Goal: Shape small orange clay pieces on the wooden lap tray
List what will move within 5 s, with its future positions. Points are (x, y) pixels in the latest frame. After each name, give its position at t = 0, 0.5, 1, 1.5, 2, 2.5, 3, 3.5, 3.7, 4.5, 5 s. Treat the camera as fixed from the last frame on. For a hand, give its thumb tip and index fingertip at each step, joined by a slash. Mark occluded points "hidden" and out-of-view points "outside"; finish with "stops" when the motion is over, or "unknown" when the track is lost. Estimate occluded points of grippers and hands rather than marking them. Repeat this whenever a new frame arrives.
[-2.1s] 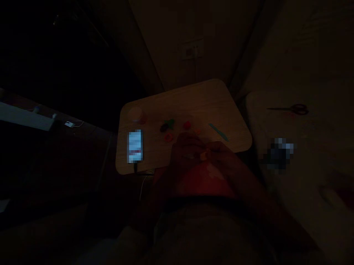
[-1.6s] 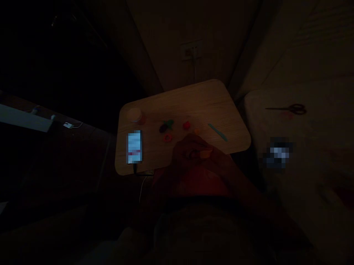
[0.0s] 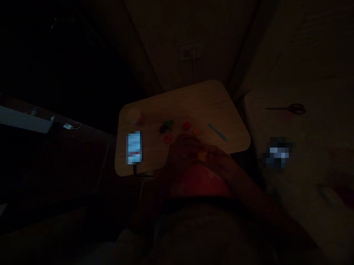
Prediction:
left hand: (206, 161)/(206, 154) (205, 159)/(202, 147) (206, 158)/(202, 145) (204, 155)/(200, 143) (206, 157)/(202, 144) (208, 157)/(207, 148) (204, 157)/(197, 145) (206, 158)/(205, 150) (203, 151)/(204, 147) (195, 149)/(196, 148) (196, 150)/(196, 150)
right hand: (204, 158)/(199, 151) (205, 155)/(198, 151) (207, 153)/(200, 151) (205, 149)/(196, 147) (206, 153)/(198, 147) (204, 155)/(201, 153) (206, 150)/(195, 146) (204, 152)/(195, 148) (197, 149)/(194, 145) (216, 134)/(215, 133) (217, 134)/(217, 134)

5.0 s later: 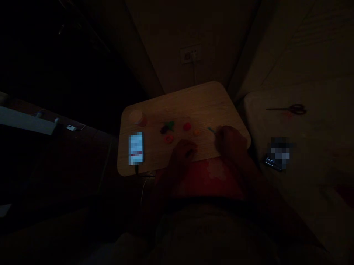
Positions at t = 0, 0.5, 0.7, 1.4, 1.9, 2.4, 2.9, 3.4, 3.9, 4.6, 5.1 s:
orange clay piece: hidden (196, 143) (198, 145) (203, 148) (202, 149) hidden hidden hidden hidden (199, 150) (200, 153)
left hand: (196, 150)/(197, 150) (198, 146)/(191, 140) (200, 146)/(193, 141) (204, 149)/(202, 145) (205, 152)/(204, 144) (206, 153)/(205, 142) (204, 151)/(205, 147) (202, 147)/(200, 145) (203, 149)/(205, 144) (204, 152)/(205, 146) (206, 158)/(206, 150)
right hand: (218, 134)/(218, 134) (202, 143)/(201, 145) (197, 147)/(195, 150) (197, 151)/(196, 153) (197, 151)/(196, 151) (200, 148)/(197, 151) (200, 148)/(201, 154) (197, 147)/(195, 149) (196, 151)/(195, 151) (203, 149)/(199, 151) (204, 154)/(198, 147)

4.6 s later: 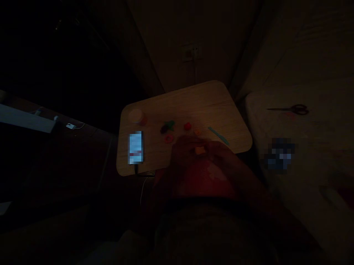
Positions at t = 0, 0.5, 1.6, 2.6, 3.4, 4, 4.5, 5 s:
orange clay piece: (200, 150) (201, 153) (200, 151) (201, 153) (200, 154) (199, 148) (200, 142) (201, 147)
left hand: (205, 152)/(206, 146) (207, 159)/(207, 150) (205, 154)/(203, 151) (208, 158)/(204, 152) (204, 160)/(202, 154) (201, 149)/(197, 147) (198, 146)/(196, 144) (198, 145)/(196, 148)
right hand: (204, 149)/(200, 151) (205, 155)/(199, 147) (201, 152)/(199, 150) (202, 154)/(200, 152) (202, 153)/(194, 150) (199, 149)/(197, 143) (199, 147)/(204, 142) (196, 152)/(204, 142)

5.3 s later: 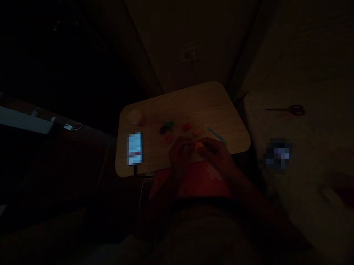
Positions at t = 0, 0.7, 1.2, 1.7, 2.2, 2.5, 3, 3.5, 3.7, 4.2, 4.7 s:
orange clay piece: (199, 146) (202, 145) (198, 150) (197, 150) (197, 151) (199, 148) (201, 147) (196, 150) (197, 152) (200, 156) (197, 152)
left hand: (194, 144)/(195, 145) (209, 161)/(202, 141) (202, 154)/(202, 146) (203, 151)/(202, 146) (203, 152)/(198, 145) (203, 152)/(204, 146) (202, 151)/(204, 146) (203, 157)/(203, 144) (204, 158)/(206, 147) (206, 162)/(208, 152) (204, 156)/(202, 151)

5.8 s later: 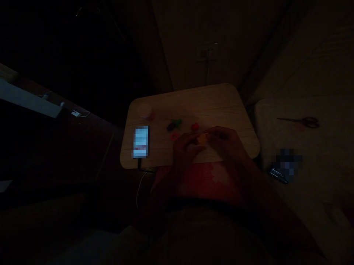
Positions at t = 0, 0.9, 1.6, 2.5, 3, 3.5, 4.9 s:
orange clay piece: (202, 139) (203, 145) (222, 142) (209, 151) (206, 145) (210, 147) (208, 151)
left hand: (206, 146)/(201, 136) (209, 152)/(195, 141) (202, 147)/(198, 141) (204, 145)/(208, 143) (207, 153)/(205, 142) (211, 155)/(209, 143) (212, 157)/(211, 145)
right hand: (204, 136)/(206, 134) (197, 155)/(196, 138) (221, 145)/(210, 143) (207, 156)/(204, 146) (209, 147)/(210, 137) (206, 151)/(208, 142) (206, 153)/(204, 148)

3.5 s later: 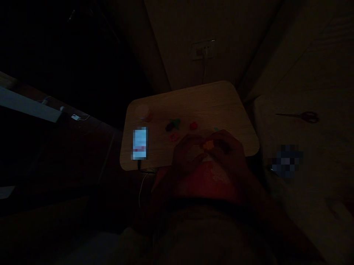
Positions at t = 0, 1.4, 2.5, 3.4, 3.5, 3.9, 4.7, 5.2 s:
orange clay piece: (209, 146) (207, 150) (200, 147) (206, 151) (209, 153) stops
left hand: (210, 154)/(207, 142) (211, 156)/(209, 144) (210, 153)/(205, 145) (209, 153)/(209, 144) (211, 157)/(210, 147) (213, 159)/(210, 149) (211, 163)/(209, 149) (212, 161)/(209, 151)
right hand: (205, 150)/(207, 141) (205, 152)/(203, 148) (204, 146)/(199, 145) (206, 156)/(202, 147) (213, 153)/(204, 147) (216, 151)/(204, 148) (217, 154)/(204, 147) (217, 154)/(204, 148)

